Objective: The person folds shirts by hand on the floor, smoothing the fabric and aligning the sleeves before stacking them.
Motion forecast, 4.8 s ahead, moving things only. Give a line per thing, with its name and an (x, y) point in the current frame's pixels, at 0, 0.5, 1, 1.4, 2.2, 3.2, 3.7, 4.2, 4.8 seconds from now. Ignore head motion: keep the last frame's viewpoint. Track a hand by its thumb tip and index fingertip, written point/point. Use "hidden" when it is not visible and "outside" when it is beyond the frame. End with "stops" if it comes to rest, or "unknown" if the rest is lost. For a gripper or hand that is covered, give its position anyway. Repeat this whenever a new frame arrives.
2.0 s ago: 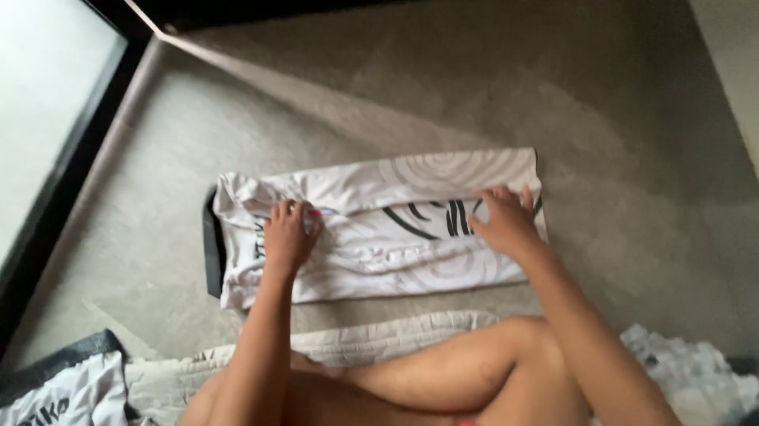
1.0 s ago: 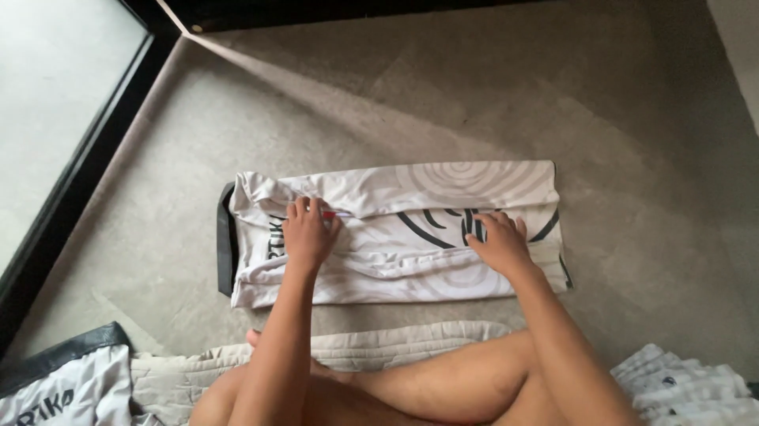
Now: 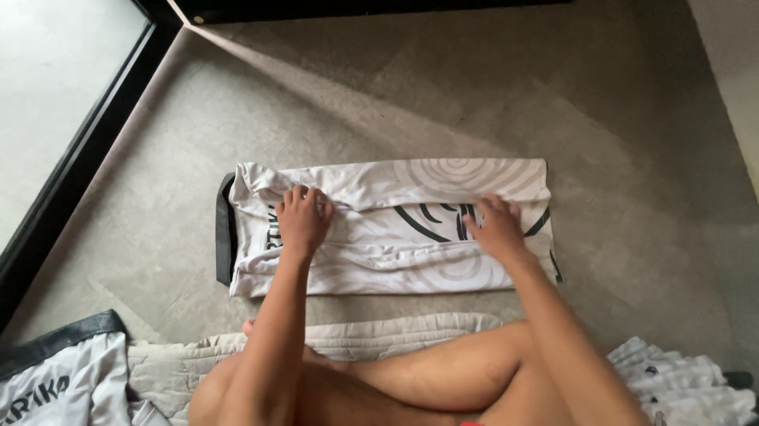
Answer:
white patterned shirt with black collar: (389, 228) (389, 228) (389, 228) (375, 229) (370, 234) (364, 229) (354, 228) stops
left hand: (329, 205)/(319, 198) (329, 198)/(303, 172) (342, 226)/(338, 208) (337, 249)/(336, 235) (336, 253)/(337, 245) (341, 244)/(340, 239) (340, 230)/(338, 203) (355, 238)/(352, 210) (352, 242)/(351, 242)
right hand: (466, 217)/(473, 201) (446, 201)/(457, 172) (474, 238)/(484, 203) (450, 268)/(445, 237) (521, 235)/(528, 220) (464, 235)/(461, 225) (504, 213)/(511, 196) (460, 214)/(461, 197) (483, 231)/(478, 229)

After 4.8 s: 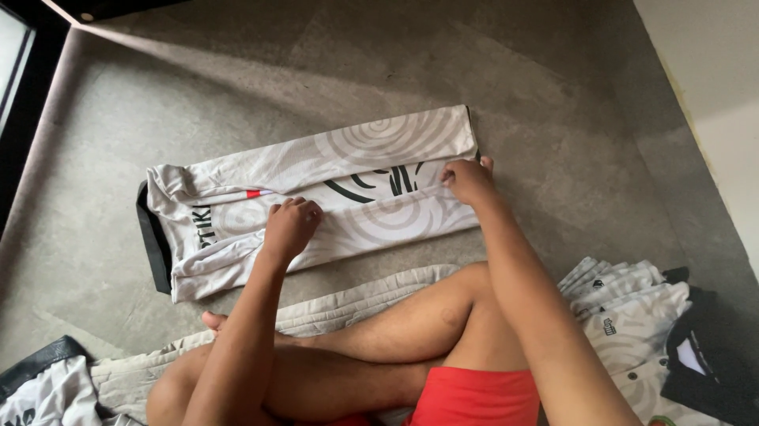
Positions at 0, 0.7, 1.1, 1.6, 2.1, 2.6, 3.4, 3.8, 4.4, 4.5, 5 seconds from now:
white patterned shirt with black collar: (318, 202) (328, 210) (322, 214) (331, 214) stops
left hand: (319, 215)/(319, 215) (327, 223)/(304, 190) (302, 202)/(295, 181) (290, 159)/(289, 157) (317, 222)/(311, 197) (319, 245)/(306, 217) (312, 266)/(297, 207) (306, 263)/(293, 208) (307, 262)/(293, 209) (306, 262)/(292, 210) (307, 256)/(293, 204)
right hand: (448, 181)/(443, 180) (430, 181)/(445, 155) (465, 145)/(475, 133) (484, 117)/(485, 113) (429, 189)/(433, 157) (410, 239)/(411, 204) (422, 266)/(414, 203) (416, 266)/(413, 204) (412, 256)/(421, 198) (411, 255)/(421, 196) (411, 248)/(422, 192)

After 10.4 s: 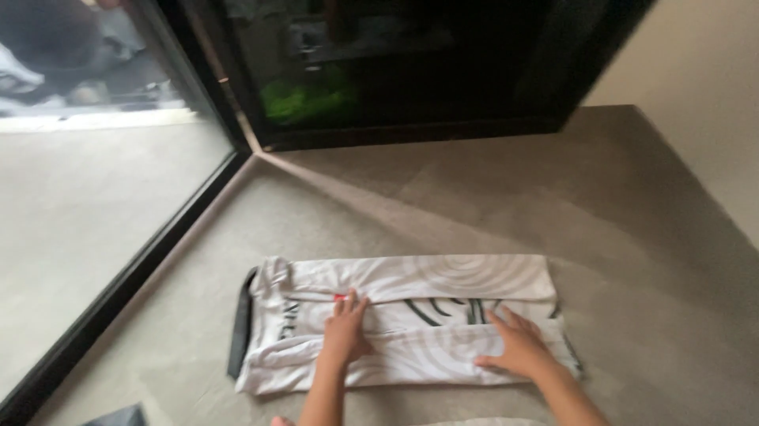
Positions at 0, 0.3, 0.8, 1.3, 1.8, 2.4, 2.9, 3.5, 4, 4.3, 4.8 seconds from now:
left hand: (370, 355)/(367, 299) (365, 353)/(362, 299) (360, 353)/(360, 299) (362, 354)/(358, 300) (361, 355)/(357, 300) (362, 356)/(358, 302) (362, 357)/(360, 300) (360, 352)/(358, 299) (363, 355)/(356, 300) (374, 341)/(354, 285) (383, 333)/(368, 298)
right hand: (477, 364)/(488, 312) (470, 360)/(482, 309) (465, 360)/(477, 309) (464, 357)/(475, 308) (495, 314)/(507, 291) (489, 314)/(505, 292) (488, 315)/(505, 292) (484, 313)/(500, 292) (478, 316)/(496, 290) (481, 315)/(497, 289) (484, 314)/(498, 289)

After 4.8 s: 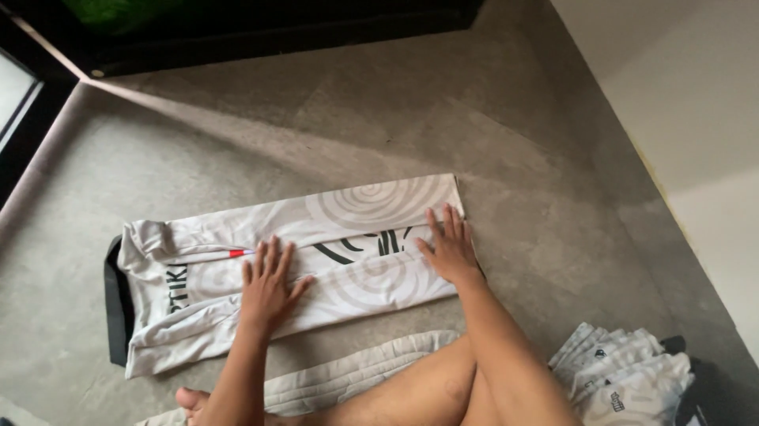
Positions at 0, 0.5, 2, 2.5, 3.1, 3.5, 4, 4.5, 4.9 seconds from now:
white patterned shirt with black collar: (299, 270) (298, 255) (306, 236) (296, 230) (285, 234) (283, 238) (271, 257) (267, 260) (275, 269)
left hand: (313, 278)/(291, 243) (326, 274)/(317, 242) (416, 171)/(405, 185) (351, 259)/(345, 272) (408, 288)/(400, 297) (399, 280)/(382, 277) (384, 285)/(388, 277) (369, 283)/(369, 278) (380, 305)/(375, 293)
right hand: (417, 239)/(429, 211) (455, 240)/(469, 225) (420, 238)/(427, 230) (397, 195)/(391, 182) (388, 169)/(388, 163) (401, 178)/(410, 153) (410, 262)/(418, 260) (395, 258)/(416, 245) (407, 231)/(419, 227)

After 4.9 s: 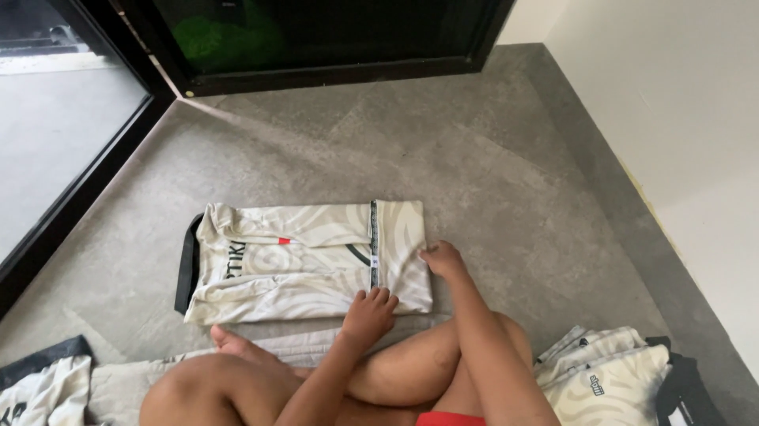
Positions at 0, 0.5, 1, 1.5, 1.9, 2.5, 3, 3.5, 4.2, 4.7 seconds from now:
white patterned shirt with black collar: (308, 260) (321, 286) (327, 278) (312, 275) (314, 276) (318, 277) (309, 277) (305, 278) (321, 275) (319, 270)
left hand: (392, 316)/(388, 305) (395, 306)/(370, 321) (392, 313)/(383, 315) (419, 331)/(421, 318) (416, 334)/(419, 321) (422, 336)/(423, 323) (425, 338)/(417, 318) (422, 340)/(415, 314) (444, 317)/(439, 310) (452, 315)/(433, 305)
right hand: (421, 252)/(432, 250) (419, 219)/(414, 204) (414, 214)/(413, 203) (427, 234)/(431, 236) (425, 234)/(430, 236) (419, 233)/(426, 233) (416, 244)/(427, 242) (416, 241)/(422, 244) (436, 234)/(439, 239) (438, 233)/(446, 237)

